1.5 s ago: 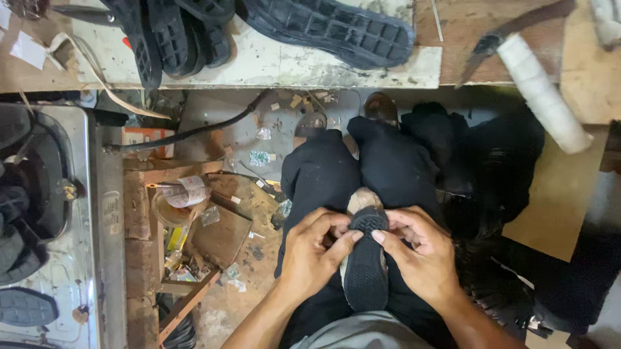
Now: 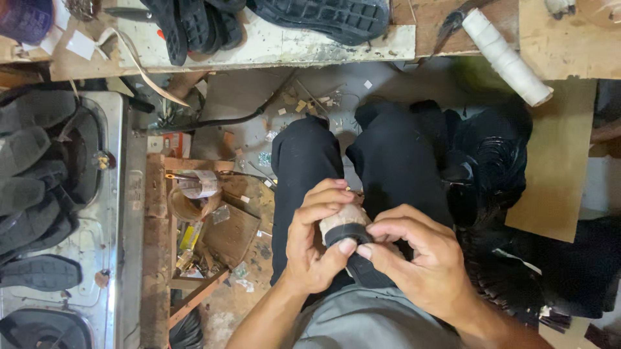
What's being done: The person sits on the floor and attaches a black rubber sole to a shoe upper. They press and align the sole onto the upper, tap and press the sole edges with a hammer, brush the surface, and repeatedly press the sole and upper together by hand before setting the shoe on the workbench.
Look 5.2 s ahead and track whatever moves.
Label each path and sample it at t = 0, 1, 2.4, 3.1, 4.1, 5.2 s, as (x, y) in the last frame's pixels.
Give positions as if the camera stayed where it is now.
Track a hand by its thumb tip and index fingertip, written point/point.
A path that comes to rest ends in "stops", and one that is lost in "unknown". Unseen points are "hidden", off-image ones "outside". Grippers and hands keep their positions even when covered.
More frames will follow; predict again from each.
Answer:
beige buckled shoe with black sole: (345, 231) (324, 272) (337, 274) (338, 279) (359, 304) (349, 238)
left hand: (353, 241)/(338, 210) (322, 296)/(321, 266) (330, 291)/(322, 277) (323, 314)/(323, 291) (349, 321)/(369, 271) (336, 247)/(346, 200)
right hand: (367, 250)/(374, 235) (342, 289)/(352, 281) (353, 294)/(368, 283) (355, 303)/(371, 292) (385, 317)/(388, 281) (394, 266)/(359, 225)

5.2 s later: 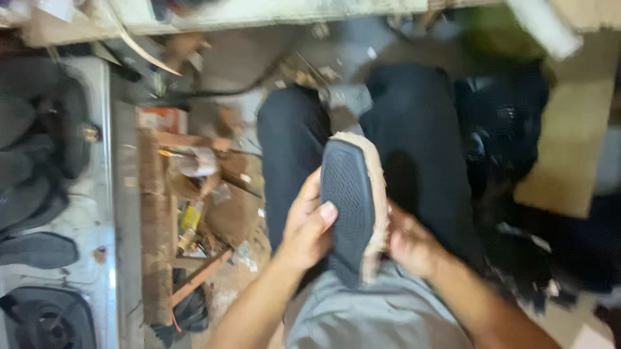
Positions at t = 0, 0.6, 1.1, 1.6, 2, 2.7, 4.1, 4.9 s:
beige buckled shoe with black sole: (353, 207) (359, 203) (335, 229) (374, 239) (379, 238) (378, 235) (373, 214) (390, 224)
hammer with white wrapped handle: (536, 17) (536, 17) (536, 17) (528, 19) (474, 262) (454, 230) (458, 209) (494, 248)
left hand: (339, 212)/(351, 165) (344, 181)/(322, 123) (324, 173)/(331, 145) (349, 151)/(360, 142) (362, 159)/(374, 163) (376, 159)/(381, 165) (402, 204)/(386, 170) (412, 244)/(409, 197)
right hand: (401, 235)/(364, 196) (361, 248)/(365, 213) (421, 158)/(428, 111) (486, 29)/outside (437, 256)/(429, 238) (425, 220)/(418, 215) (422, 198)/(431, 221) (438, 239)/(427, 204)

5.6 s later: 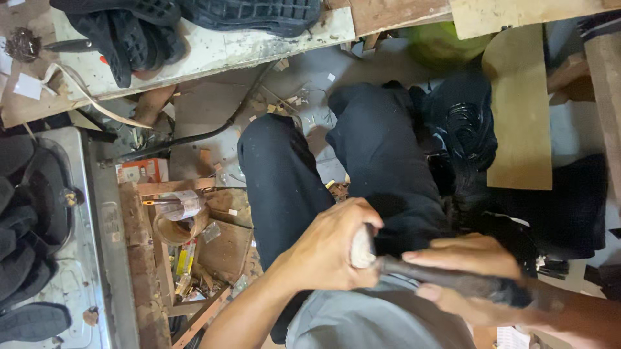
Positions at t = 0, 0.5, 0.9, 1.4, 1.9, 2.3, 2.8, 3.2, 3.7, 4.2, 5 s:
beige buckled shoe with black sole: (363, 248) (399, 262) (388, 230) (332, 200) (337, 200) (337, 204) (350, 206) (342, 217) (340, 212) (342, 209) (338, 196)
hammer with white wrapped handle: (461, 284) (460, 265) (503, 280) (426, 294) (424, 234) (416, 218) (442, 222) (418, 219) (414, 217) (419, 208) (411, 168)
left hand: (379, 272)/(377, 227) (418, 288)/(416, 199) (360, 268)/(388, 239) (315, 194)/(359, 196) (323, 206)/(362, 203) (322, 212)/(368, 213) (315, 225)/(338, 181) (336, 179)/(335, 164) (341, 175)/(340, 165) (345, 179)/(344, 171) (339, 169)/(337, 154)
right hand: (420, 291)/(406, 254) (418, 284)/(415, 221) (434, 267)/(450, 216) (385, 284)/(383, 259) (392, 233)/(391, 218) (390, 220)/(384, 207) (411, 222)/(397, 212) (393, 213)/(382, 205) (378, 218)/(369, 202) (383, 214)/(376, 202) (377, 169)/(364, 168)

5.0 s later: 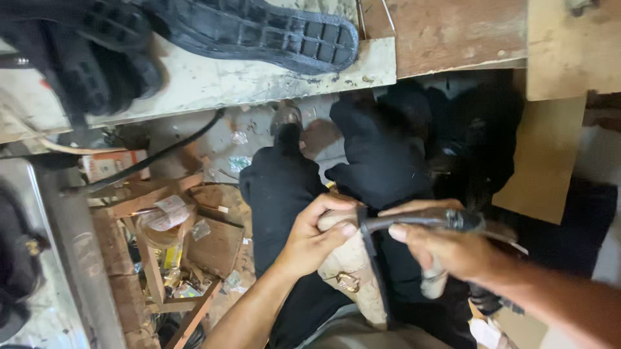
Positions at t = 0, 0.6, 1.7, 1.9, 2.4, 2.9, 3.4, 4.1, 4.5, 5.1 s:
beige buckled shoe with black sole: (353, 264) outside (338, 301) (341, 239) (347, 230) (349, 234) (349, 246) (334, 199) (338, 202) (345, 201)
hammer with white wrapped handle: (439, 238) outside outside (438, 326) (441, 294) (439, 287) (440, 293) (408, 266) (360, 257) (465, 289)
left hand: (356, 231)/(355, 209) outside (288, 313)/(336, 293) (333, 255)/(358, 246) (356, 263)/(363, 245) (359, 271)/(360, 244) (357, 296)/(361, 259) (287, 228)/(276, 199) (292, 225)/(283, 198) (291, 211)/(289, 193)
right hand: (400, 233)/(383, 223) outside/(408, 342) outside (401, 310)/(392, 270) (405, 299)/(397, 283) (399, 291)/(387, 272) (419, 310)/(412, 274) (409, 293)/(402, 245) (352, 261)/(354, 236) (395, 270)/(403, 258)

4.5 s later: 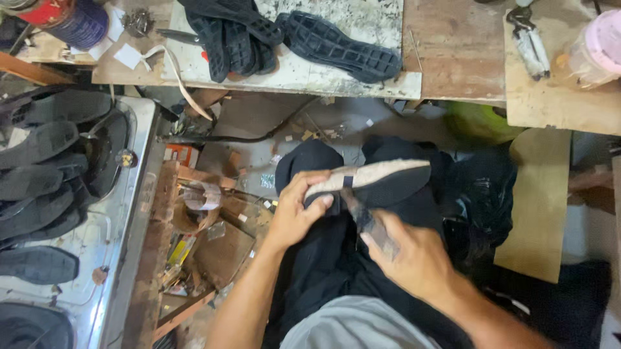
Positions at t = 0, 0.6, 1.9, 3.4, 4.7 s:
hammer with white wrapped handle: (378, 235) (466, 275) (459, 224) (404, 218) (402, 219)
left hand: (329, 195)/(327, 174) (330, 187)/(329, 178) (351, 219)/(358, 174) (334, 205)/(318, 160) (334, 204)/(319, 168)
right hand: (371, 238)/(376, 216) (406, 254)/(413, 246) (440, 245)/(448, 240) (396, 237)/(403, 212) (398, 243)/(405, 219)

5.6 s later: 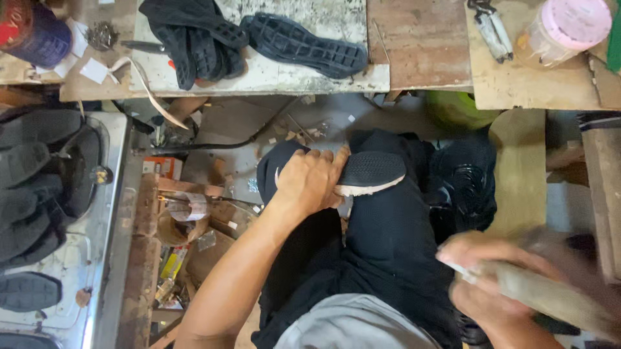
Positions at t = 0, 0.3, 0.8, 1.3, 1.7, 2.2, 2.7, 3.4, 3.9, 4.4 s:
beige buckled shoe with black sole: (349, 173) (348, 169) (345, 210) (338, 202) (368, 236) (344, 237) (354, 209) outside outside outside
hammer with white wrapped handle: (505, 281) (445, 195) (443, 73) (447, 82) stops
left hand: (341, 202)/(345, 148) (337, 203)/(342, 150) (343, 243)/(346, 185) (317, 204)/(324, 172) (321, 233)/(325, 195) (310, 202)/(319, 184) (292, 164)/(298, 142) (286, 143)/(283, 136) (289, 144)/(287, 138) (294, 140)/(292, 135)
right hand: (432, 251)/(438, 245) (433, 219)/(443, 201) (447, 96)/(451, 66) (346, 254)/(357, 200) (399, 266)/(390, 229) (369, 284)/(374, 230) (379, 246)/(389, 201) outside outside outside

